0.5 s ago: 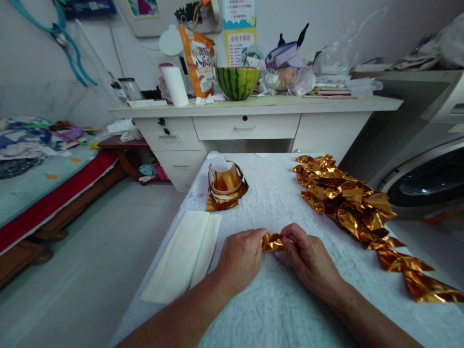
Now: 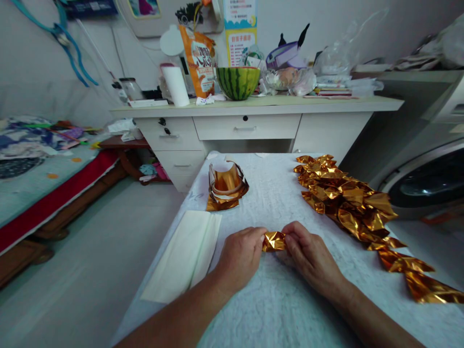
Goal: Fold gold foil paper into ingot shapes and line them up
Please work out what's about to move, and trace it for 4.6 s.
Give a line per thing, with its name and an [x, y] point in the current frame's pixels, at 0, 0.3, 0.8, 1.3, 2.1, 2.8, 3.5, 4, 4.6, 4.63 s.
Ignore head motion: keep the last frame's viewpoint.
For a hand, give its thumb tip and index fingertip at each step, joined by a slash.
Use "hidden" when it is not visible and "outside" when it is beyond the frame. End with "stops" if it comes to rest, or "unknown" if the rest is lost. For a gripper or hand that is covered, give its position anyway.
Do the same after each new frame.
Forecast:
folded gold foil ingot: [273, 242] [273, 242] [275, 237] [277, 237] [281, 233] [369, 195] [354, 199] [307, 217] [322, 199] [322, 197]
left hand: [262, 237]/[272, 238] [262, 238]/[270, 238] [260, 234]/[267, 226] [265, 232]/[269, 231] [267, 233]/[271, 224] [264, 240]/[269, 226] [263, 243]/[269, 228] [263, 245]/[271, 234] stops
right hand: [285, 237]/[283, 242] [285, 237]/[282, 244] [289, 234]/[287, 237] [291, 232]/[289, 236] [298, 231]/[296, 233] [385, 204]/[387, 200] [385, 202]/[384, 196] [313, 217]/[313, 216] [327, 216]/[326, 218] [332, 213]/[332, 215]

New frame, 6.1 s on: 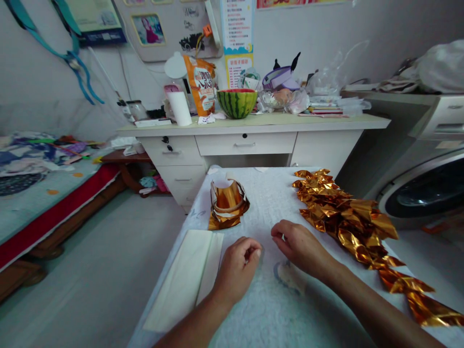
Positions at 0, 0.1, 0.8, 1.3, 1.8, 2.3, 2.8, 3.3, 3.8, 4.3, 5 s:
gold foil sheet: hidden hidden hidden hidden hidden [226, 196] [229, 201] [237, 209] [267, 216] [278, 208] [271, 208]
left hand: [257, 252]/[263, 255] [253, 247]/[258, 251] [263, 261]/[267, 239] [239, 199]/[238, 196] [236, 197]/[239, 199] [233, 200]/[237, 202] [240, 215]/[243, 219] [249, 229]/[253, 231] [260, 245]/[255, 229] [281, 251]/[276, 229] [269, 248]/[263, 224]
right hand: [277, 237]/[273, 242] [268, 227]/[264, 230] [264, 218]/[260, 216] [264, 218]/[259, 216] [264, 219]/[259, 217] [264, 219]/[259, 217] [253, 228]/[258, 226] [260, 226]/[261, 232] [286, 219]/[289, 228] unknown

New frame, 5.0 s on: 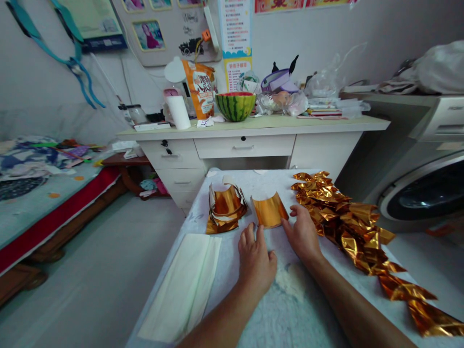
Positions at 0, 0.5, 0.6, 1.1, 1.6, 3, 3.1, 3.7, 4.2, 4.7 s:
gold foil sheet: [270, 211] [271, 210] [270, 210] [272, 209] [277, 212] [277, 210] [277, 211] [278, 207] [294, 203] [306, 232]
left hand: [268, 253]/[261, 228] [269, 253]/[268, 229] [270, 253]/[268, 230] [271, 253]/[270, 232] [269, 251]/[271, 238] [273, 253]/[275, 235] [277, 254]/[279, 238] [296, 266]/[289, 238] [283, 252]/[286, 240] [276, 251]/[280, 231]
right hand: [285, 218]/[289, 209] [288, 214]/[286, 214] [287, 213]/[286, 215] [289, 212]/[289, 217] [297, 210]/[293, 211] [300, 207]/[297, 212] [299, 207]/[296, 212] [305, 204]/[300, 206] [320, 199]/[318, 201] [333, 232]/[330, 226]

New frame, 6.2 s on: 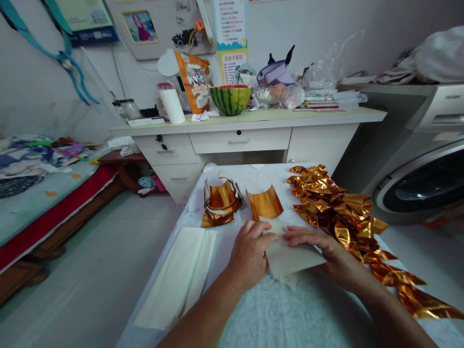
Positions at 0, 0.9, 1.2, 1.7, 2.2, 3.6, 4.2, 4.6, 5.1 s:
gold foil sheet: [291, 252] [278, 267] [278, 264] [275, 261] [275, 261] [275, 259] [275, 259] [271, 259] [267, 260]
left hand: [270, 248]/[281, 239] [263, 282]/[264, 286] [260, 270]/[259, 241] [264, 273]/[273, 274] [267, 275]/[274, 266] [265, 278]/[270, 261] [264, 278]/[271, 264] [269, 276]/[271, 270] [258, 271]/[267, 263]
right hand: [300, 257]/[288, 248] [295, 272]/[294, 281] [286, 257]/[291, 269] [284, 250]/[285, 258] [284, 249]/[286, 256] [284, 247]/[285, 252] [286, 247]/[283, 243] [278, 255]/[276, 263] [274, 262]/[275, 260]

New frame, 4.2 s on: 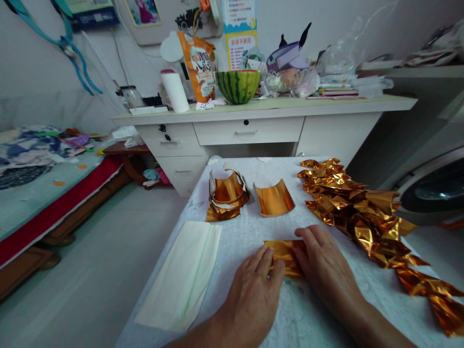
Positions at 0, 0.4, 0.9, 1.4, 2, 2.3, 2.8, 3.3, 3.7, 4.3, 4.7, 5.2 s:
gold foil sheet: [285, 258] [280, 257] [276, 259] [274, 258] [275, 258] [274, 256] [277, 257] [282, 259] [287, 259] [281, 258] [278, 251] [280, 248]
left hand: [272, 277]/[280, 263] [278, 276]/[281, 269] [267, 270]/[277, 262] [265, 271]/[270, 242] [264, 275]/[275, 263] [262, 275]/[267, 246] [262, 276]/[275, 254] [263, 275]/[275, 259] [262, 276]/[275, 260] [269, 278]/[281, 269] [276, 268]/[277, 276] [269, 260]/[273, 265]
right hand: [296, 245]/[293, 241] [288, 253]/[285, 262] [283, 260]/[284, 259] [283, 260]/[283, 259] [280, 264]/[283, 259] [275, 269]/[283, 259] [275, 268]/[281, 258] [287, 268]/[292, 251] [309, 268]/[303, 242] [291, 275]/[289, 278] [285, 268]/[286, 276] [294, 258]/[293, 263]

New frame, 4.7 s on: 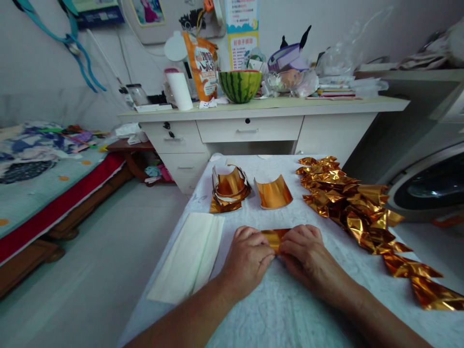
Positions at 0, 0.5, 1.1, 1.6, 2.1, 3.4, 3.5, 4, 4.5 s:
gold foil sheet: [276, 240] [278, 236] [280, 235] [278, 227] [274, 241] stops
left hand: [275, 254]/[275, 261] [268, 246]/[272, 251] [259, 240]/[267, 241] [255, 241]/[264, 242] [263, 255]/[265, 259] [260, 248]/[257, 253] stops
right hand: [282, 254]/[283, 261] [291, 245]/[290, 250] [298, 250]/[294, 231] [295, 245]/[293, 249] [290, 255]/[288, 260] [292, 245]/[296, 253] stops

